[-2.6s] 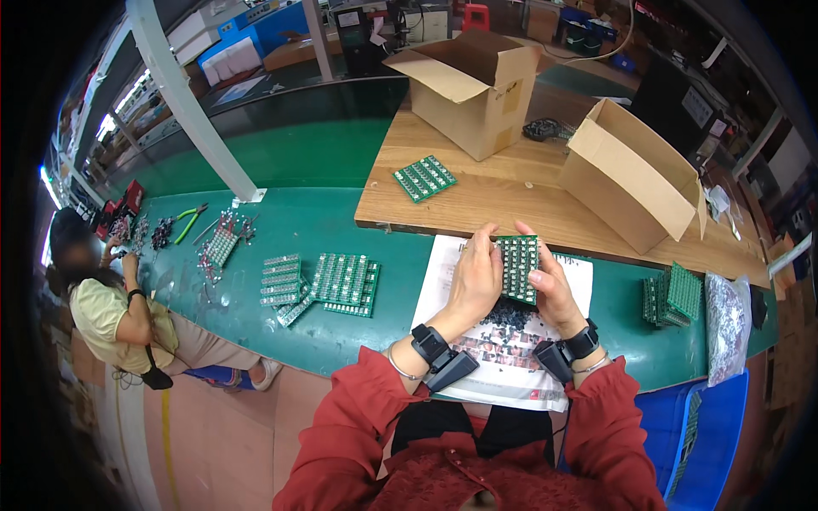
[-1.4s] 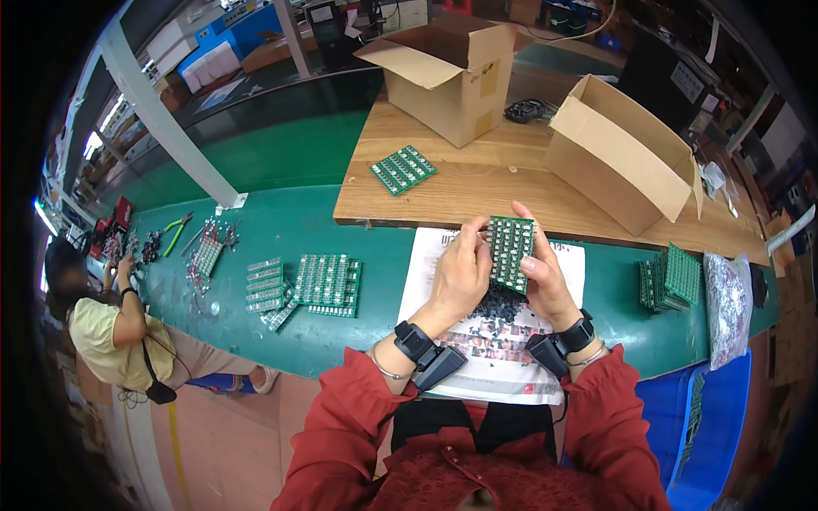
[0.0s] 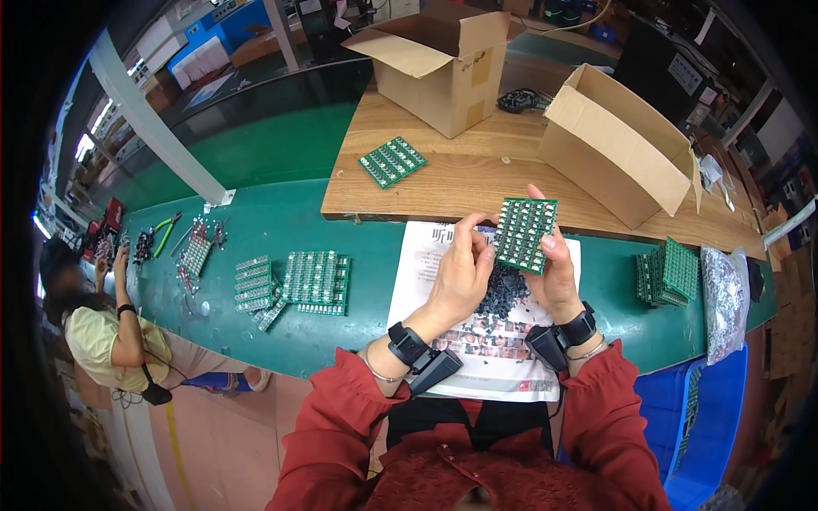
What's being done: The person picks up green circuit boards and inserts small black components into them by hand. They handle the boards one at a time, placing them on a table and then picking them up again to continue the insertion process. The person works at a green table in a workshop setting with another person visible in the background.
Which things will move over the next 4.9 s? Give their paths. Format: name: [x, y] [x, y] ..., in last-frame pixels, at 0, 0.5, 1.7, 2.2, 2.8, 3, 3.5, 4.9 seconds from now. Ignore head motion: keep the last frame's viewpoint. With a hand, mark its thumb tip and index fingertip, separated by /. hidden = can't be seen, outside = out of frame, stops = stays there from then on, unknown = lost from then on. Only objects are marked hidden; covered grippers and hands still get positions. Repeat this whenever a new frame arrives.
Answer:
green circuit board panel: [524, 234] [511, 245] [513, 242] [500, 243] [499, 257] [508, 251] [502, 256] [511, 254]
left hand: [486, 250]/[482, 216] [485, 248]/[483, 215] [488, 249]/[480, 215] [474, 246]/[468, 214] [481, 243]/[473, 210] [481, 245]/[472, 212] [476, 241]/[463, 206] [489, 243]/[480, 208]
right hand: [544, 240]/[530, 190] [532, 252]/[517, 196] [530, 248]/[511, 196] [520, 249]/[502, 198] [509, 273]/[502, 206] [527, 256]/[505, 205] [520, 265]/[496, 212] [522, 264]/[501, 214]

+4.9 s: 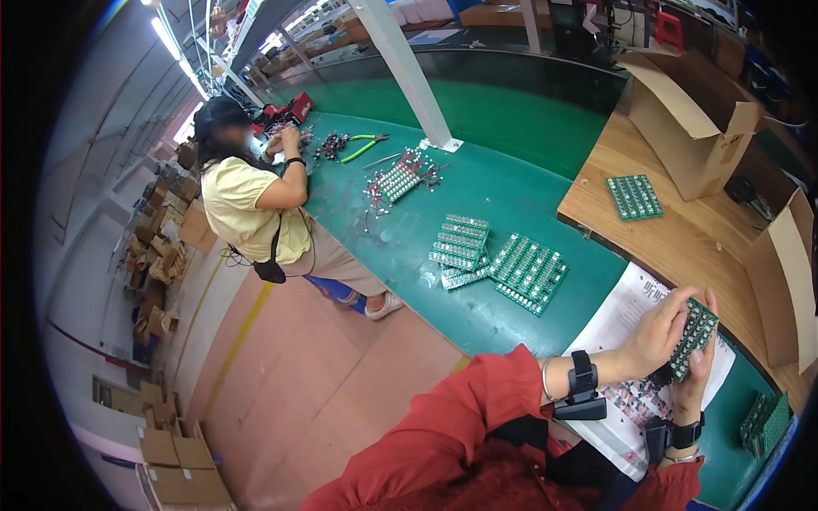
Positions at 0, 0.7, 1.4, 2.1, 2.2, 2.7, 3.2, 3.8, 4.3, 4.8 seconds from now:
green circuit board panel: [691, 337] [684, 338] [692, 333] [707, 330] [700, 329] [694, 339] [691, 341] [687, 345] [697, 337] [699, 332]
left hand: [681, 318]/[692, 284] [675, 325]/[690, 292] [678, 335]/[693, 306] [678, 342]/[692, 314] [678, 343]/[694, 316] [685, 337]/[695, 300] [681, 326]/[690, 290] [683, 328]/[694, 295] [683, 336]/[695, 302] [683, 341]/[694, 306]
right hand: [700, 353]/[697, 295] [683, 354]/[704, 295] [697, 348]/[708, 290] [719, 341]/[716, 290] [712, 341]/[714, 289] [700, 361]/[707, 292] [696, 360]/[691, 297] [687, 361]/[685, 300] [704, 350]/[693, 295] [712, 343]/[701, 293]

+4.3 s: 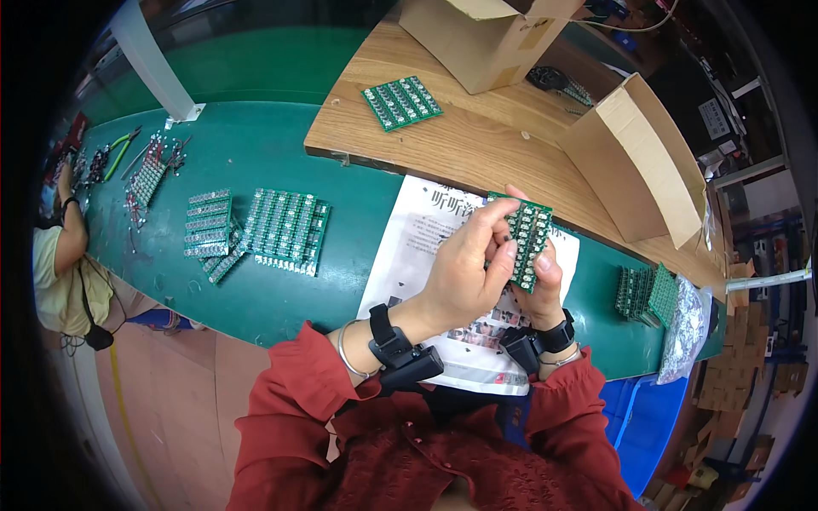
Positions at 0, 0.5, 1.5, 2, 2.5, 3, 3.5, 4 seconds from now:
green circuit board panel: [525, 240] [526, 234] [531, 229] [518, 231] [497, 237] [516, 239] [508, 245] [523, 236]
left hand: [506, 244]/[510, 203] [508, 248]/[510, 207] [510, 253]/[511, 214] [510, 245]/[509, 200] [485, 237]/[486, 196] [488, 236]/[485, 193] [505, 236]/[496, 191] [503, 241]/[496, 196]
right hand: [540, 254]/[505, 193] [548, 244]/[515, 189] [563, 237]/[521, 182] [515, 262]/[509, 189] [486, 271]/[494, 190] [546, 257]/[505, 196] [517, 267]/[494, 198] [541, 248]/[507, 192]

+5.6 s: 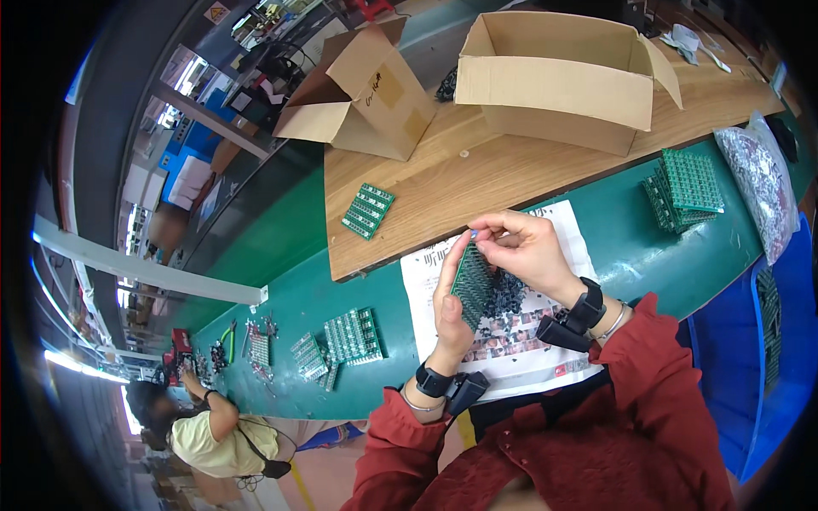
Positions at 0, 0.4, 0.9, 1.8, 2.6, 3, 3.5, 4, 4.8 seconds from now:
green circuit board panel: [470, 285] [464, 284] [461, 283] [452, 274] [449, 270] [455, 267] [466, 269] [465, 275] [466, 278]
left hand: [444, 299]/[462, 234] [423, 293]/[455, 234] [413, 289]/[447, 235] [418, 275]/[435, 227] [418, 269]/[433, 225] [418, 264]/[440, 224] [433, 258]/[454, 220] [431, 267]/[452, 224] [435, 275]/[456, 227]
right hand: [483, 245]/[474, 227] [481, 247]/[471, 223] [486, 250]/[477, 231] [509, 244]/[507, 231] [640, 418]/[642, 424] [630, 423]/[626, 416] [628, 401]/[633, 396] [625, 408]/[631, 405] [625, 406]/[627, 393]

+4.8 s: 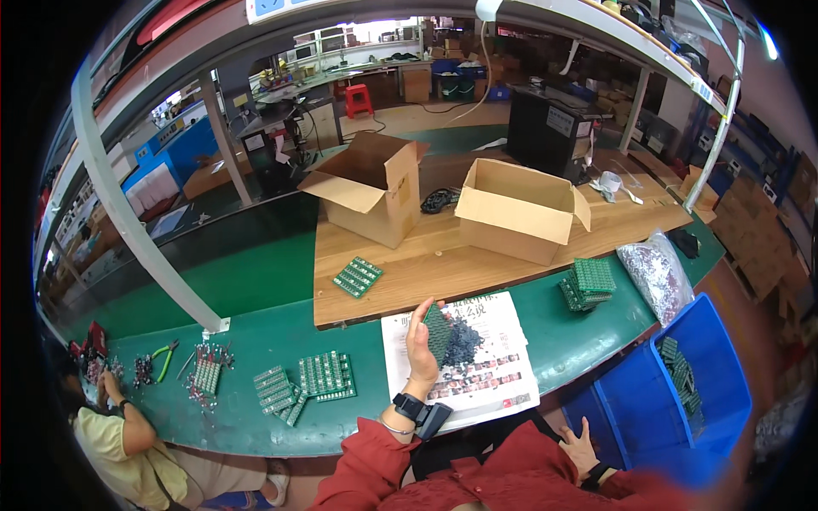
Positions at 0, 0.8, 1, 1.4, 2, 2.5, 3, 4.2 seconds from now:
pale yellow smartphone: hidden [602, 452] [624, 447] [682, 60] outside hidden hidden hidden
left hand: [420, 324]/[430, 299] [418, 324]/[433, 303] [422, 325]/[437, 302] [410, 329]/[424, 303] [414, 331]/[428, 306] [411, 328]/[424, 304] [409, 320]/[429, 298] [398, 320]/[423, 300]
right hand: [555, 458]/[555, 449] [621, 456]/[622, 449] [650, 440]/[651, 430] [725, 96]/[723, 74] outside [601, 378]/[592, 370] [578, 469]/[573, 465] [535, 457]/[559, 417]

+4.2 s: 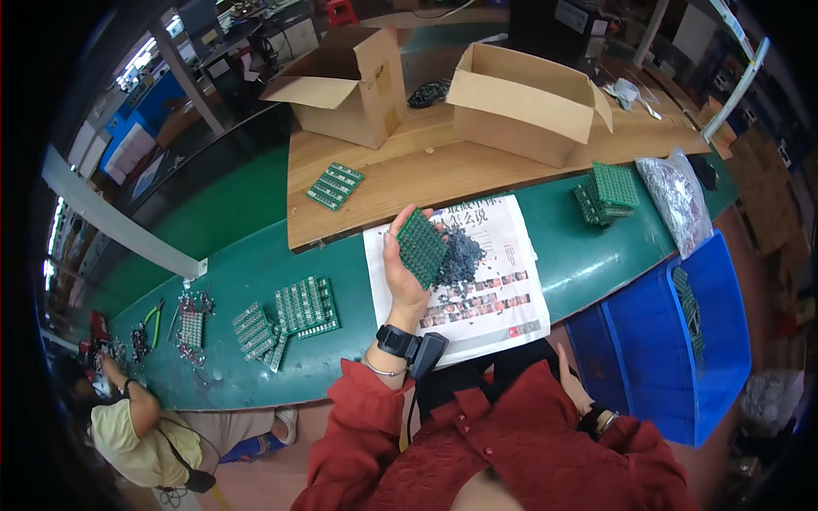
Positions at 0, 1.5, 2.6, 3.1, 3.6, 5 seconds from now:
left hand: [382, 233]/[413, 206] [385, 235]/[431, 209] [409, 244]/[419, 217] [398, 245]/[418, 217] [392, 242]/[412, 215] [371, 240]/[403, 214]
right hand: [540, 388]/[567, 344] [588, 313]/[577, 296] [452, 243]/[451, 237] [451, 247]/[452, 240] [448, 251]/[443, 244] [449, 246]/[444, 232]

